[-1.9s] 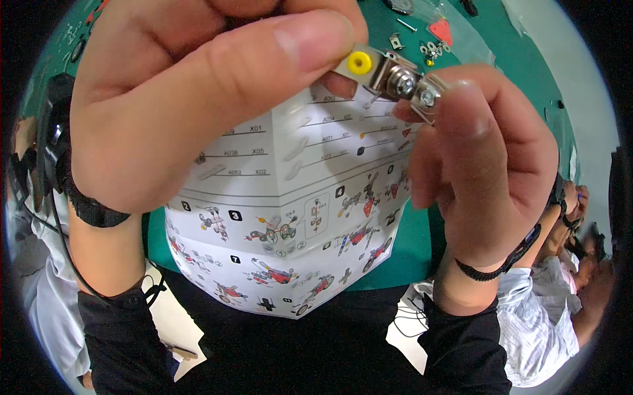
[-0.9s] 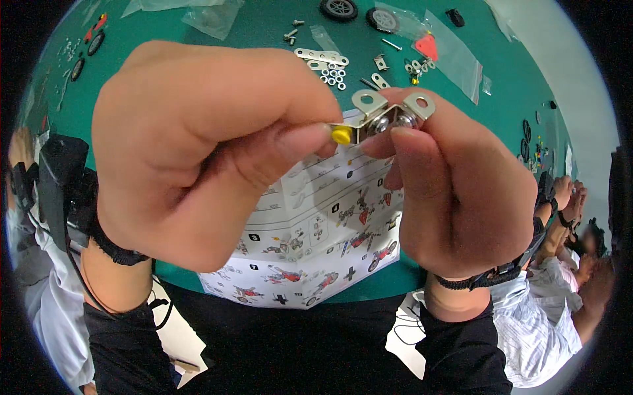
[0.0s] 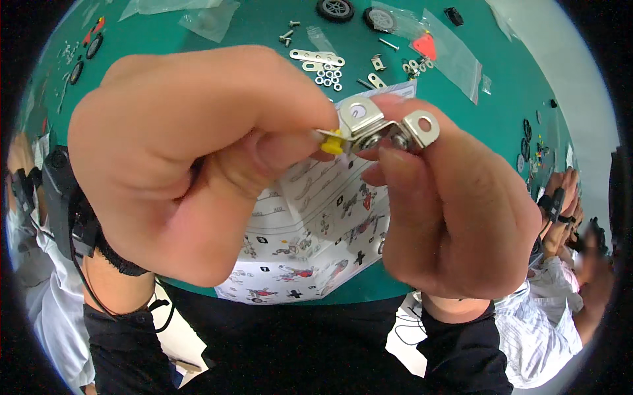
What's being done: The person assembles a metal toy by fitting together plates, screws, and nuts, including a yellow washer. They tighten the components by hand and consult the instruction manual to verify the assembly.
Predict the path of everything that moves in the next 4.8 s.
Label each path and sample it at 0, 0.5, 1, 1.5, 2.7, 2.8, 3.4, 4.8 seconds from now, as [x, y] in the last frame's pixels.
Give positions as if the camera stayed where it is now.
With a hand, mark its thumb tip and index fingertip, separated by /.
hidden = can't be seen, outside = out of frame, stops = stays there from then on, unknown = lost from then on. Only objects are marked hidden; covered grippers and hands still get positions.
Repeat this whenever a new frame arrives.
metal bracket assembly with yellow washer: [376, 130] [400, 122] [368, 150] [374, 148] [374, 144] [368, 150] [358, 209] [355, 143]
paper instruction sheet: [305, 217] [311, 210] [300, 226] [311, 221] [333, 193] stops
left hand: [313, 146]/[285, 132] [297, 140]/[313, 120] [317, 164]/[304, 142] [322, 168]/[307, 145] [298, 191]/[308, 157] [295, 197]/[304, 167] [290, 262]/[291, 241] [334, 174]/[356, 108]
right hand: [401, 141]/[398, 102] [422, 148]/[431, 86] [397, 161]/[398, 118] [411, 151]/[404, 122] [415, 144]/[403, 112] [412, 150]/[398, 119] [391, 200]/[381, 174] [382, 184]/[395, 116]

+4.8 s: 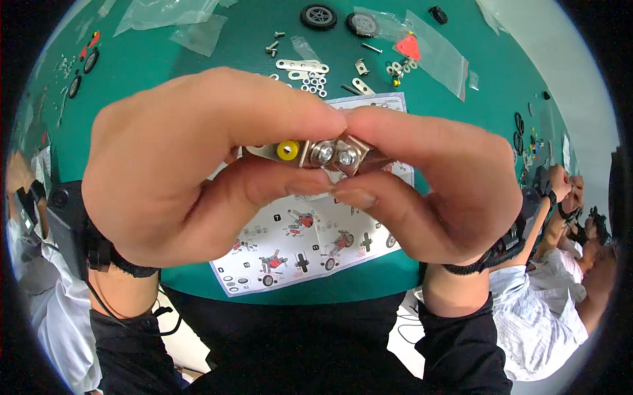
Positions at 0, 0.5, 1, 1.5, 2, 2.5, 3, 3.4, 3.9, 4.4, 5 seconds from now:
metal bracket assembly with yellow washer: [313, 153] [315, 150] [299, 76] [283, 67] [245, 68] [218, 79] [240, 114] [251, 131] [235, 65] [246, 70] [241, 58]
paper instruction sheet: [309, 199] [309, 199] [309, 199] [299, 189] [267, 149] [276, 166] [282, 188] [283, 189] [283, 200] [280, 183] [284, 186]
left hand: [297, 182]/[306, 123] [293, 181]/[305, 122] [281, 101]/[293, 54] [258, 93]/[277, 52] [221, 99]/[229, 47] [186, 119]/[187, 57] [201, 152]/[194, 84] [212, 166]/[204, 99] [209, 102]/[222, 39] [217, 107]/[229, 49] [195, 107]/[207, 43]
right hand: [346, 189]/[348, 125] [340, 191]/[357, 127] [382, 127]/[383, 98] [376, 132]/[381, 97] [395, 98]/[390, 77] [398, 110]/[390, 88] [400, 126]/[391, 93] [398, 131]/[389, 98] [360, 162]/[371, 147] [357, 129]/[367, 123] [401, 115]/[401, 104]

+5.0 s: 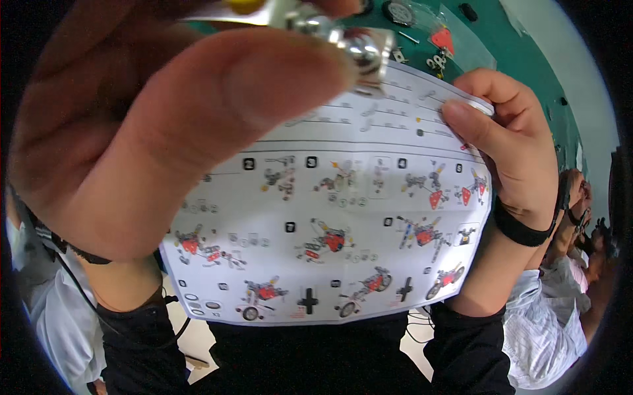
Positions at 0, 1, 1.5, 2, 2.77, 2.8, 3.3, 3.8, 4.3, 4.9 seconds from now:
metal bracket assembly with yellow washer: [307, 25] [317, 12] [293, 54] [303, 104] [302, 131] [301, 132] [298, 141] [320, 137] [317, 141] [317, 123]
paper instruction sheet: [341, 183] [362, 189] [350, 192] [341, 187] [339, 197] [338, 197] [334, 211] [340, 207] [340, 220] [316, 195]
left hand: [246, 76]/[257, 5] [260, 115]/[290, 17] [234, 105]/[242, 28] [248, 142]/[270, 68] [245, 167]/[265, 98] [245, 167]/[265, 99] [239, 169]/[256, 111] [278, 163]/[301, 105] [266, 177]/[286, 111] [305, 157]/[304, 81]
right hand: [451, 113]/[449, 102] [462, 116]/[458, 103] [456, 123]/[455, 107] [447, 134]/[444, 114] [447, 145]/[445, 118] [446, 145]/[444, 117] [443, 153]/[446, 124] [440, 156]/[439, 132] [442, 168]/[442, 138] [407, 145]/[414, 126]

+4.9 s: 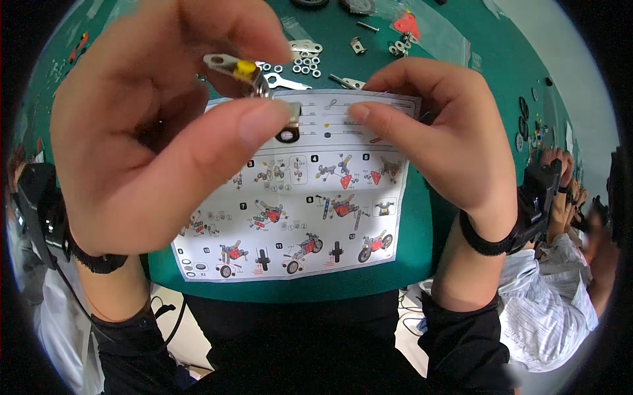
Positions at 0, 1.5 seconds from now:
metal bracket assembly with yellow washer: [259, 89] [323, 121]
paper instruction sheet: [281, 175] [297, 183]
left hand: [248, 121]/[246, 54] [270, 155]/[287, 61]
right hand: [371, 118]/[380, 100] [339, 170]/[352, 72]

